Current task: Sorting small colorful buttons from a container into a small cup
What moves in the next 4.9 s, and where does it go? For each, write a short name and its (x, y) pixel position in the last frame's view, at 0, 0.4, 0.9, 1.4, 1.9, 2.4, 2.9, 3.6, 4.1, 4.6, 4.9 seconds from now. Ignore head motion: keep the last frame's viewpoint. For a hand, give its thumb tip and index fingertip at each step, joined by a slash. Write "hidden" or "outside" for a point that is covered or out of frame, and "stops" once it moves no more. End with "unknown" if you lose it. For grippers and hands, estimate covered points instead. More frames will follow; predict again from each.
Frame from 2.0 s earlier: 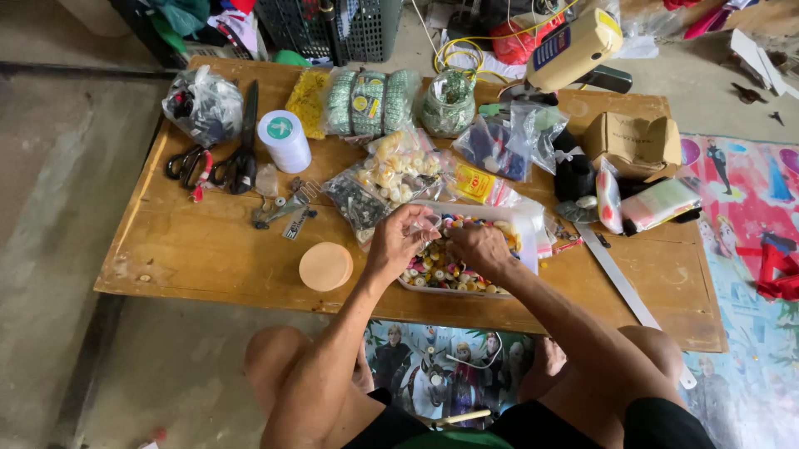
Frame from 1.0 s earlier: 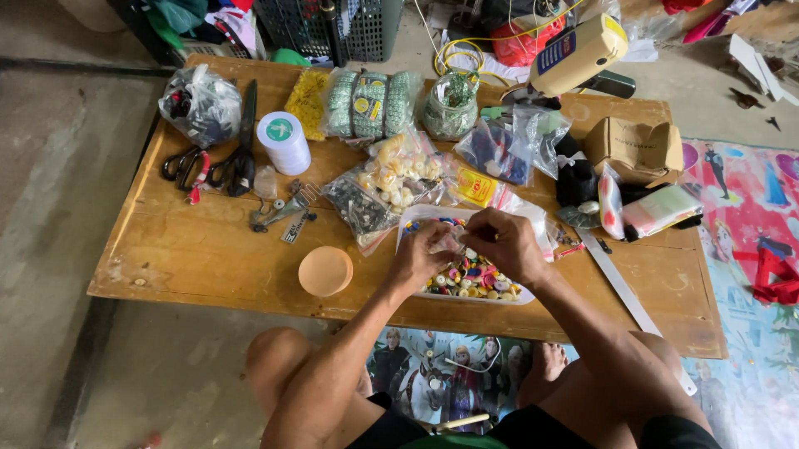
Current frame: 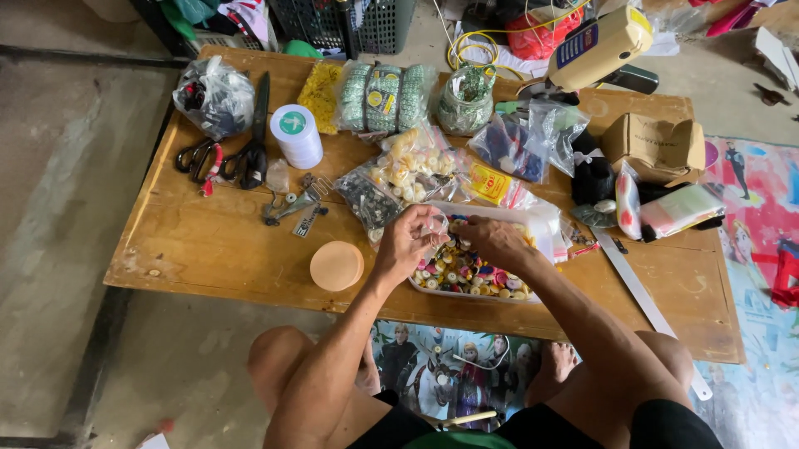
small clear plastic bag: (432, 231) (436, 229) (443, 229) (460, 237) (444, 228) (450, 229) (460, 233) (434, 217) (435, 220) stops
left hand: (447, 240)/(439, 215) (452, 240)/(443, 216) (456, 243)/(450, 219) (474, 255)/(472, 229) (459, 239)/(453, 215) (464, 243)/(458, 219) (475, 249)/(470, 226) (451, 229)/(442, 205) (452, 233)/(443, 210) (451, 234)/(442, 209) (455, 240)/(447, 216)
right hand: (463, 239)/(458, 240) (462, 243)/(462, 240) (479, 232)/(476, 229) (474, 231)/(469, 228) (486, 240)/(481, 234) (494, 237)/(491, 231) (478, 226)/(473, 216) (450, 244)/(449, 238) (462, 242)/(459, 241) (459, 261)/(455, 254) (475, 232)/(471, 227)

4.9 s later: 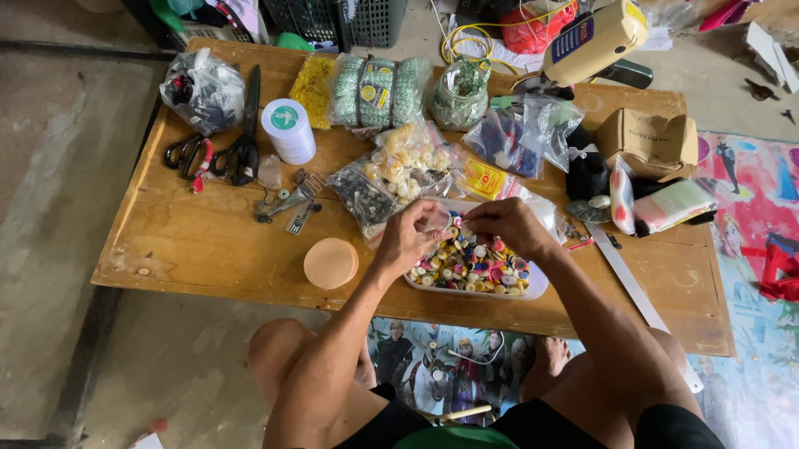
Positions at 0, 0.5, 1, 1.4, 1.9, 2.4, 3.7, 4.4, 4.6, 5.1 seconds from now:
small clear plastic bag: (434, 221) (457, 235) (453, 235) (427, 209) (425, 215) (426, 216) (454, 237) (427, 212) (434, 220) (433, 222)
left hand: (451, 237)/(442, 212) (468, 252)/(465, 228) (463, 248)/(459, 226) (443, 220)/(429, 194) (442, 226)/(431, 200) (442, 227)/(432, 201) (469, 253)/(466, 222) (440, 226)/(430, 203) (451, 234)/(440, 210) (450, 234)/(442, 209)
right hand: (470, 229)/(466, 223) (471, 228)/(469, 217) (464, 229)/(459, 220) (439, 244)/(436, 236) (426, 279)/(429, 265) (428, 268)/(441, 261) (467, 235)/(457, 225) (454, 253)/(450, 246) (445, 270)/(444, 259) (441, 276)/(436, 271)

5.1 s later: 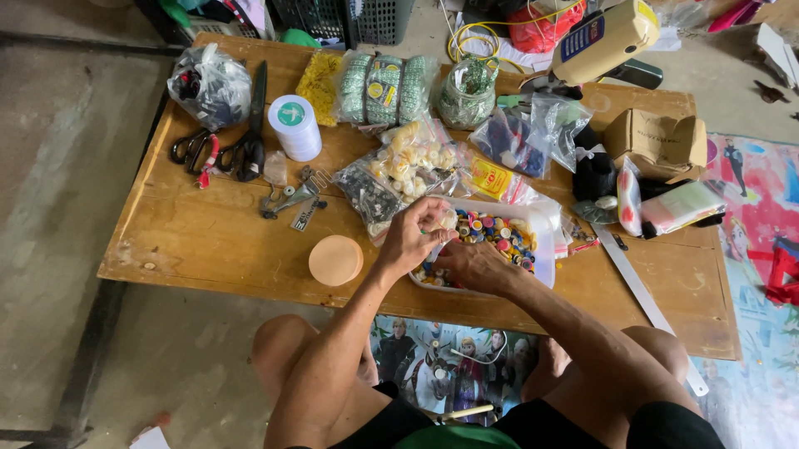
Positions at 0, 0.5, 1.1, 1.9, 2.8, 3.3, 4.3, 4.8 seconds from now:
small clear plastic bag: (439, 221) (440, 222) (464, 235) (440, 217) (431, 216) (468, 238) (468, 239) (459, 238)
left hand: (457, 233)/(449, 207) (457, 234)/(449, 210) (480, 253)/(478, 227) (457, 230)/(450, 204) (447, 225)/(439, 199) (482, 258)/(482, 231) (477, 243)/(486, 224) (461, 231)/(465, 230)
right hand: (446, 275)/(441, 270) (458, 256)/(450, 248) (474, 235)/(465, 222) (463, 250)/(459, 242) (437, 234)/(440, 228) (484, 237)/(479, 238) (480, 227)/(479, 220) (475, 227)/(473, 227)

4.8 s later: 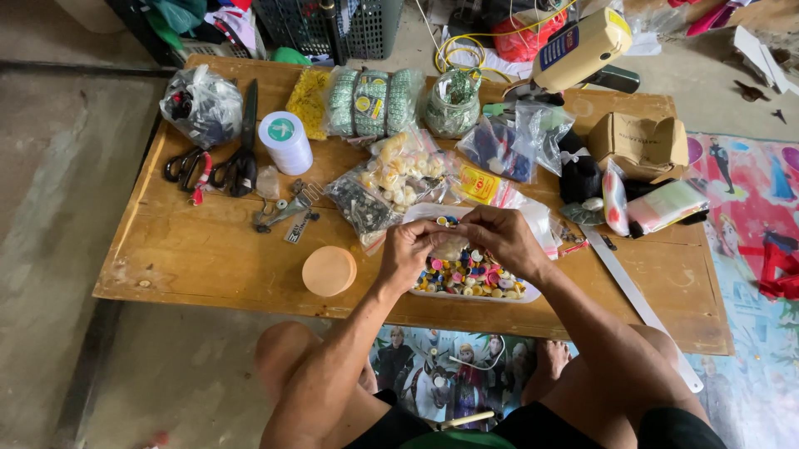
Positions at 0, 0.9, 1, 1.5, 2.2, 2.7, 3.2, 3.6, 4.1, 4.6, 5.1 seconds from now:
small clear plastic bag: (447, 243) (448, 236) (447, 237) (458, 234) (434, 230) (426, 228) (428, 232) (433, 236) (442, 239) (442, 240) (461, 249)
left hand: (449, 237)/(452, 235) (464, 252)/(463, 229) (456, 251)/(459, 232) (470, 254)/(467, 243) (450, 241)/(446, 228) (443, 240)/(437, 227) (443, 245)/(438, 233) (448, 245)/(445, 234) (460, 253)/(455, 240) (458, 255)/(452, 243) (476, 265)/(473, 251)
right hand: (461, 232)/(460, 232) (447, 255)/(445, 248) (449, 252)/(447, 251) (460, 245)/(455, 238) (477, 256)/(475, 253) (469, 253)/(464, 248) (446, 363)/(452, 365) (473, 283)/(469, 280) (471, 252)/(469, 246) (456, 256)/(457, 251) (478, 245)/(472, 239)

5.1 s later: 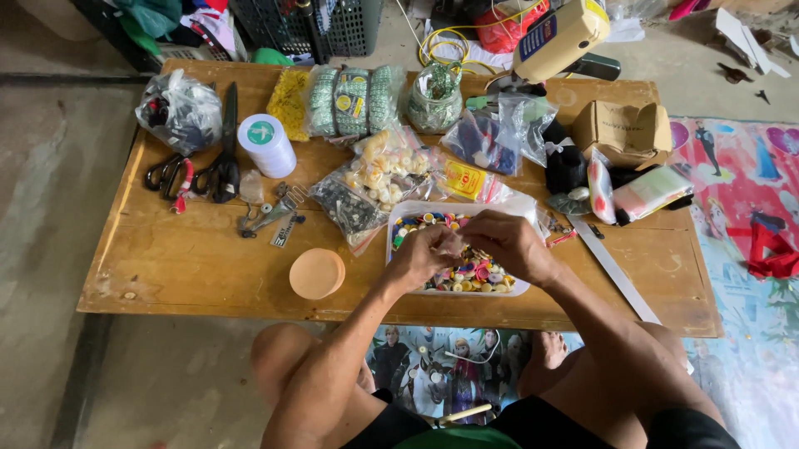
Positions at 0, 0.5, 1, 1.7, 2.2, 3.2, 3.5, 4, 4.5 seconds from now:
small clear plastic bag: (448, 246) (434, 237) (447, 243) (429, 234) (446, 243) (409, 225) (413, 228) (415, 231) (436, 245)
left hand: (464, 260)/(461, 247) (454, 253)/(447, 236) (461, 256)/(458, 245) (452, 245)/(445, 232) (467, 254)/(462, 241) (429, 233)/(421, 221) (431, 236)/(424, 223) (434, 240)/(428, 225) (454, 261)/(450, 246)
right hand: (464, 241)/(458, 235) (487, 236)/(490, 234) (458, 239)/(453, 232) (481, 233)/(482, 232) (454, 242)/(451, 233) (463, 249)/(459, 245) (438, 284)/(422, 269) (454, 256)/(446, 251) (449, 251)/(439, 247)

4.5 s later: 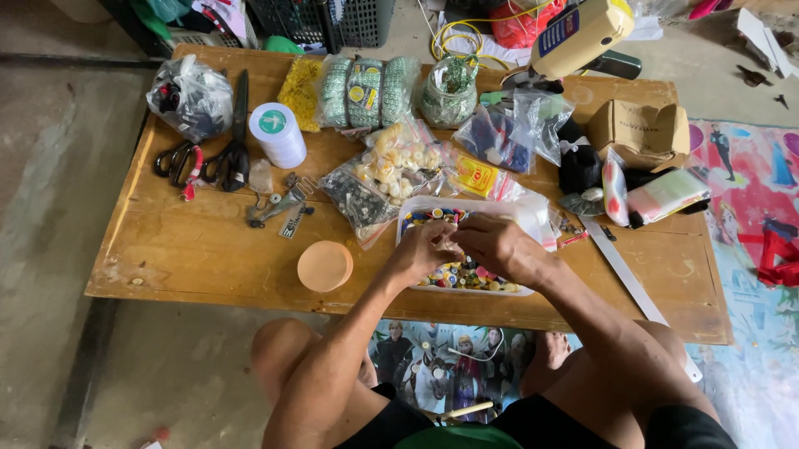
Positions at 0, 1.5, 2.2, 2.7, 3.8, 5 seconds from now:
small clear plastic bag: (447, 241) (430, 230) (450, 240) (422, 222) stops
left hand: (464, 257)/(460, 243) (454, 248)/(446, 228) (469, 257)/(463, 243) (441, 233)/(436, 214) stops
right hand: (460, 248)/(450, 244) (471, 242)/(466, 233) (457, 243)/(451, 235) (500, 245)/(500, 240) (492, 226)/(484, 225) (470, 223)/(470, 218)

